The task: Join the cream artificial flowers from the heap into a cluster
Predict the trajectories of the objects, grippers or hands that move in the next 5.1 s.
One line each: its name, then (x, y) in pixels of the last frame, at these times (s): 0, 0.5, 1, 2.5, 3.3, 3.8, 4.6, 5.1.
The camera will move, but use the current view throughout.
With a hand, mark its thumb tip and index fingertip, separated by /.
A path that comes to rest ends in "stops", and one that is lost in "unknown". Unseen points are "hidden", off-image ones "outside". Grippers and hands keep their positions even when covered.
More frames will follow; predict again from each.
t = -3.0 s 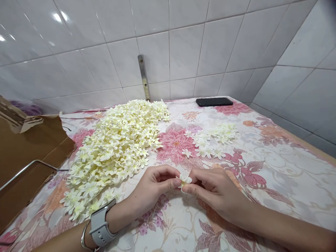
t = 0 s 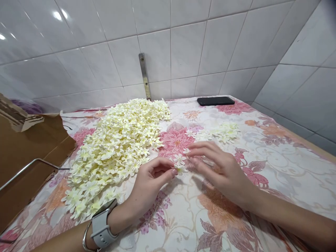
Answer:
cream artificial flower: (180, 170) (186, 177) (187, 176) (187, 177) (187, 177) (189, 184) (184, 176) (185, 177)
left hand: (178, 172)/(177, 170) (183, 181)/(184, 179) (181, 178)/(182, 176) (185, 180)/(185, 179) (181, 182)/(185, 183) (188, 190)/(187, 184) (179, 173)/(180, 174) (183, 179)/(182, 178)
right hand: (193, 161)/(187, 159) (193, 176)/(190, 185) (188, 178)/(200, 191) (189, 177)/(204, 194) (195, 176)/(194, 185) (197, 179)/(189, 191) (187, 177)/(205, 196) (188, 180)/(184, 174)

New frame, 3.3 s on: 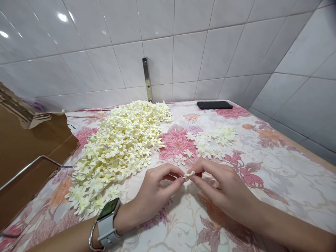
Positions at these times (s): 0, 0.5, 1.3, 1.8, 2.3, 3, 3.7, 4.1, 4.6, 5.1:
cream artificial flower: (188, 175) (190, 181) (185, 174) (186, 175) (188, 176) (189, 180) (186, 187) (190, 174) (180, 172) (181, 174)
left hand: (183, 179)/(186, 181) (189, 187)/(188, 182) (180, 171)/(181, 172) (184, 177)/(184, 176) (185, 179)/(187, 179) (191, 188)/(189, 182) (188, 180)/(187, 189) (189, 180)/(190, 182) (180, 172)/(180, 180) (182, 173)/(180, 181)
right hand: (196, 174)/(194, 183) (197, 177)/(189, 188) (188, 175)/(205, 193) (189, 178)/(185, 173) (189, 178)/(201, 197) (192, 177)/(201, 193) (186, 182)/(192, 196) (188, 177)/(208, 186) (212, 142)/(212, 144) unknown

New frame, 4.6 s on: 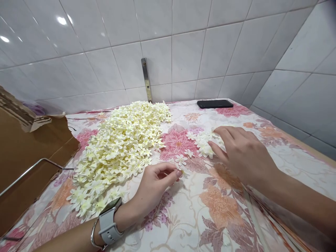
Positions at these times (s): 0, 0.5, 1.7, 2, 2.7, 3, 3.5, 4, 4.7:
cream artificial flower: (182, 172) (182, 175) (191, 173) (193, 177) hidden hidden hidden hidden hidden
left hand: (181, 173)/(182, 181) (183, 173)/(182, 182) (190, 181)/(190, 180) (190, 180)/(189, 180) (177, 157)/(178, 163) (217, 126)/(214, 126) (194, 153)/(201, 148) (166, 150)/(168, 150) (175, 168)/(174, 165)

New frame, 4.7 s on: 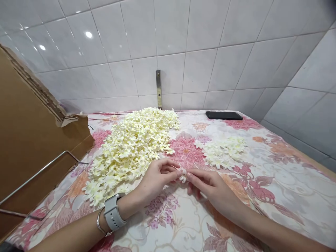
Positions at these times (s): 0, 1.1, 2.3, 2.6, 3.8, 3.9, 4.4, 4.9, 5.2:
cream artificial flower: (183, 175) (184, 164) (188, 184) (187, 183) (190, 174) (191, 177) (191, 183) stops
left hand: (183, 171)/(182, 169) (179, 169)/(184, 170) (190, 186)/(187, 186) (190, 186)/(189, 188) (188, 182)/(189, 173) (188, 183)/(191, 174) (185, 188)/(190, 183) (187, 188)/(190, 187) (187, 185)/(191, 181)
right hand: (185, 173)/(185, 188) (194, 167)/(191, 177) (187, 190)/(185, 189) (186, 189)/(184, 187) (187, 184)/(184, 174) (188, 184)/(183, 171) (192, 188)/(186, 181) (192, 187)/(188, 187) (192, 185)/(187, 185)

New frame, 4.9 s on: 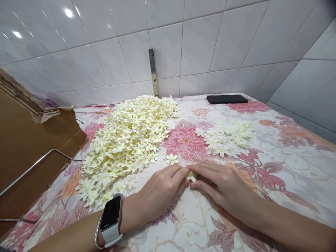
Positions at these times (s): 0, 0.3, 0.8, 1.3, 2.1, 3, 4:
cream artificial flower: (192, 176) (190, 175) (192, 174) (190, 172) (193, 184) (195, 177) (191, 170)
left hand: (188, 182)/(191, 180) (188, 179)/(192, 174) (199, 183)/(198, 171) (193, 171)/(199, 174) (199, 183)/(193, 183) (190, 181)/(190, 186) (188, 176)/(196, 163)
right hand: (194, 179)/(189, 180) (193, 178)/(188, 178) (196, 175)/(189, 172) (192, 181)/(187, 168) (193, 195)/(193, 191) (190, 177)/(195, 184) (195, 178)/(185, 164)

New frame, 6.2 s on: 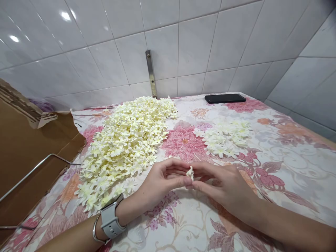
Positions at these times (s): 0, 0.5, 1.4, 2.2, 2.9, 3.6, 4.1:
cream artificial flower: (191, 174) (189, 175) (187, 172) (189, 161) (189, 171) (191, 174) (188, 172)
left hand: (193, 182)/(191, 170) (192, 178)/(184, 164) (193, 176)/(187, 171) (184, 164)/(182, 159) (189, 173)/(188, 175) (195, 179)/(189, 169) (190, 176)/(191, 170)
right hand: (191, 180)/(186, 175) (191, 182)/(184, 170) (192, 175)/(194, 183) (187, 168)/(183, 155) (188, 176)/(187, 175) (192, 177)/(195, 183) (185, 180)/(185, 172)

